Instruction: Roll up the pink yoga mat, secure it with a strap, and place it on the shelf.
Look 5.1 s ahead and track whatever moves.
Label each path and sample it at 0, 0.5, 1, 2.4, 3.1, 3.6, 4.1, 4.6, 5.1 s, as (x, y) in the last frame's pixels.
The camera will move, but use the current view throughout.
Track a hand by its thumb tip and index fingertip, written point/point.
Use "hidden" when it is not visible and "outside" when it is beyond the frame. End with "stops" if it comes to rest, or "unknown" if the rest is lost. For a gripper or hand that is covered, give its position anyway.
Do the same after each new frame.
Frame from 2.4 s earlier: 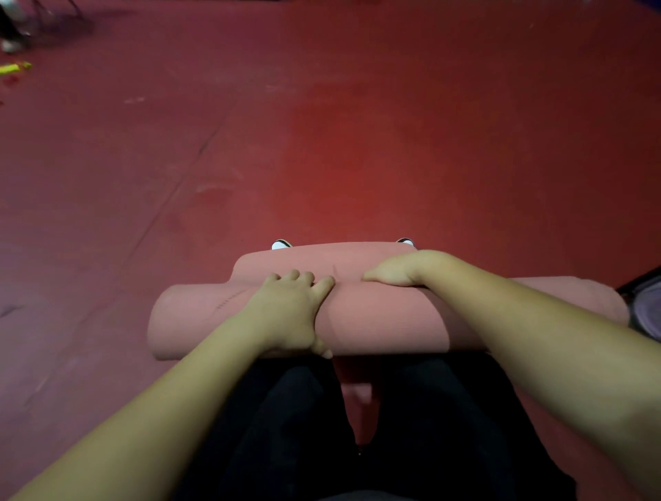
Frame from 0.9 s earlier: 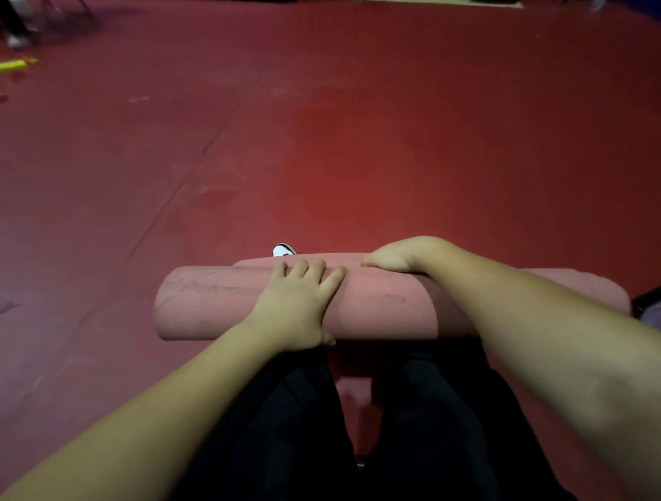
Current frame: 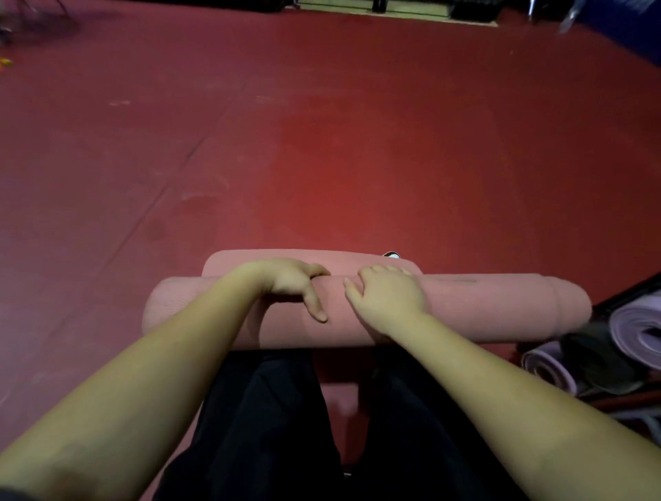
pink yoga mat: (364, 308) (364, 300) (374, 297) (368, 304) (363, 326) (359, 322) (352, 300) (339, 271) (360, 55)
left hand: (323, 319)/(331, 278) (327, 332)/(299, 284) (310, 344)/(306, 277) (326, 310)/(314, 275) (325, 365)/(326, 291) (327, 354)/(324, 281) (317, 286)/(302, 282) (315, 301)/(317, 296) (284, 37)/(335, 64)
right hand: (349, 280)/(364, 281) (342, 260)/(357, 272) (347, 252)/(361, 259) (342, 263)/(359, 273) (340, 276)/(350, 288) (338, 270)/(351, 283) (332, 257)/(350, 267) (320, 231)/(332, 245) (420, 65)/(390, 100)

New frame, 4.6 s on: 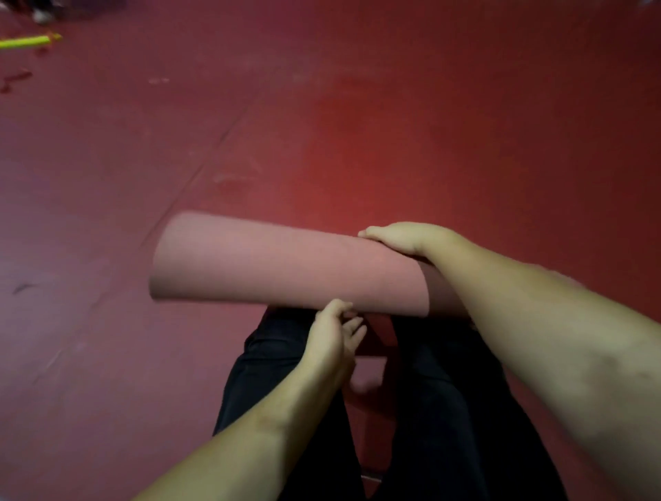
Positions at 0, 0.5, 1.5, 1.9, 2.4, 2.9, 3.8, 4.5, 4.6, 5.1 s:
pink yoga mat: (377, 277) (435, 33) (434, 270) (420, 276) (416, 255) (412, 235) (416, 236) (404, 272) (404, 273) (395, 277)
left hand: (350, 308)/(352, 304) (346, 11)/(402, 45) (397, 195)/(414, 200) (392, 235)/(403, 227) unknown
right hand: (360, 232)/(371, 247) (509, 45)/(462, 89) (510, 197)/(474, 204) (470, 235)/(448, 235) unknown

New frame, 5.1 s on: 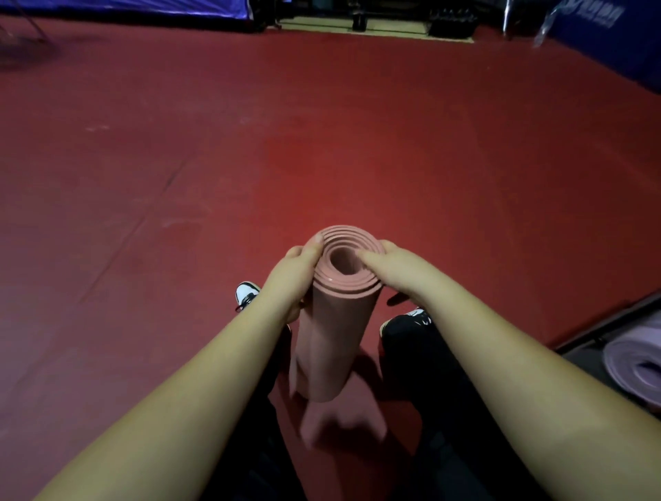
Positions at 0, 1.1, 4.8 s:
pink yoga mat: (335, 318) (348, 317) (434, 365)
left hand: (319, 232)/(318, 249) (344, 241)/(358, 262) (441, 385)/(406, 357)
right hand: (354, 252)/(368, 246) (389, 281)/(382, 259) (564, 478)/(562, 484)

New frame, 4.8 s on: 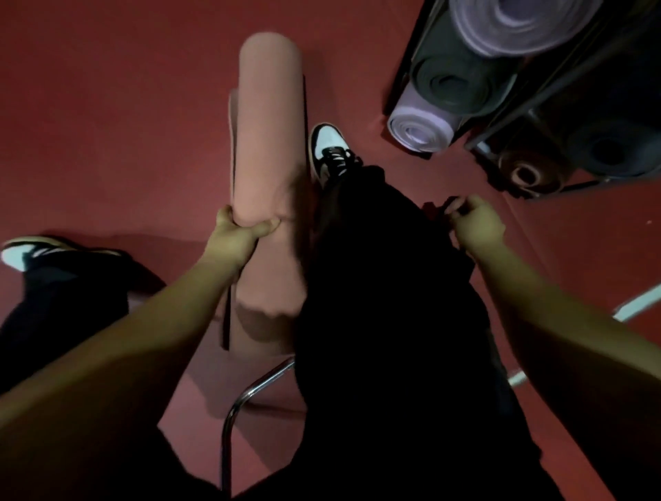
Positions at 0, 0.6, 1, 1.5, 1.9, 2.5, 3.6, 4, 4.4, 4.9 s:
pink yoga mat: (268, 196) (163, 297) (140, 324) (60, 295) (19, 328) outside outside outside outside outside
black strap: (450, 209) hidden hidden hidden hidden hidden hidden hidden hidden outside
left hand: (283, 220)/(236, 208) (48, 253)/(125, 275) (58, 338)/(142, 345) outside/(94, 322) outside/(72, 342) outside unknown

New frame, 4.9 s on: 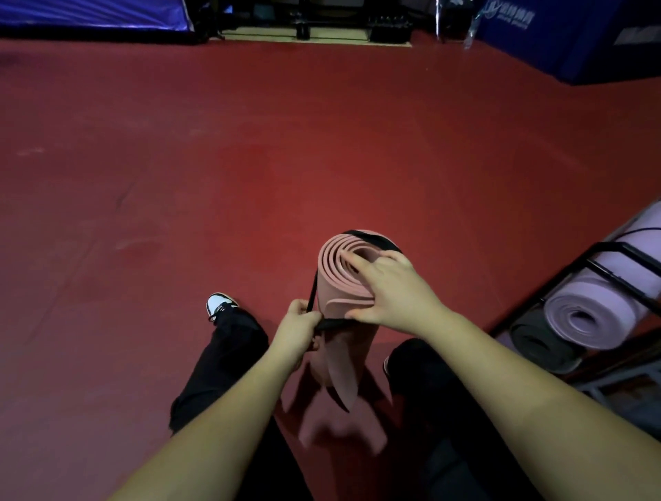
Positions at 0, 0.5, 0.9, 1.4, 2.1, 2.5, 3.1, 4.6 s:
pink yoga mat: (345, 320) (348, 327) (347, 338) (347, 329) (354, 331) (351, 332) (351, 320) (343, 300)
black strap: (328, 305) (329, 310) (326, 353) (362, 327) (362, 327) (362, 327) (362, 327) (338, 298)
left hand: (318, 319)/(315, 317) (348, 253)/(355, 251) (332, 302)/(324, 305) (327, 288)/(327, 255) (347, 301)/(352, 251) (345, 300)/(349, 257) (335, 288)/(340, 252) (281, 245)/(291, 256)
right hand: (343, 313)/(340, 246) (360, 336)/(338, 271) (358, 360)/(334, 297) (353, 318)/(355, 277) (365, 295)/(368, 276) (361, 290)/(371, 285) (405, 250)/(397, 265) (359, 312)/(357, 312)

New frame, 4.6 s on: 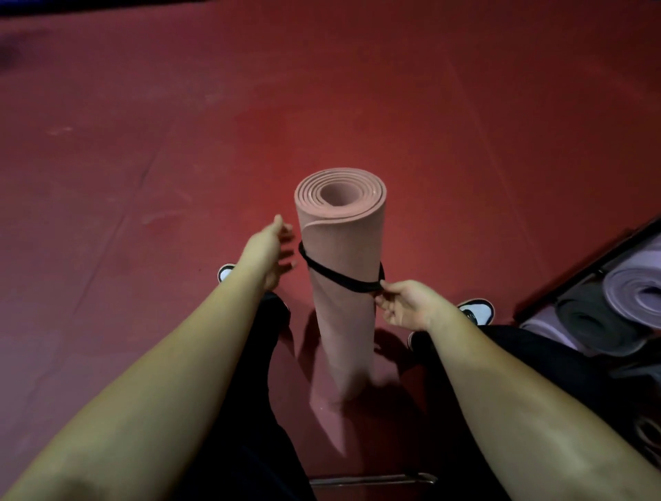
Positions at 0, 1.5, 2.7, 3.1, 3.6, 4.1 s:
pink yoga mat: (344, 281) (344, 281) (500, 197) outside outside outside
black strap: (342, 279) (357, 331) hidden hidden hidden hidden
left hand: (285, 217)/(297, 229) (319, 321)/(323, 327) (465, 138)/(407, 170) outside/(528, 165) outside outside
right hand: (376, 288)/(375, 288) (392, 324)/(388, 320) (530, 189)/(479, 223) outside/(583, 220) outside outside

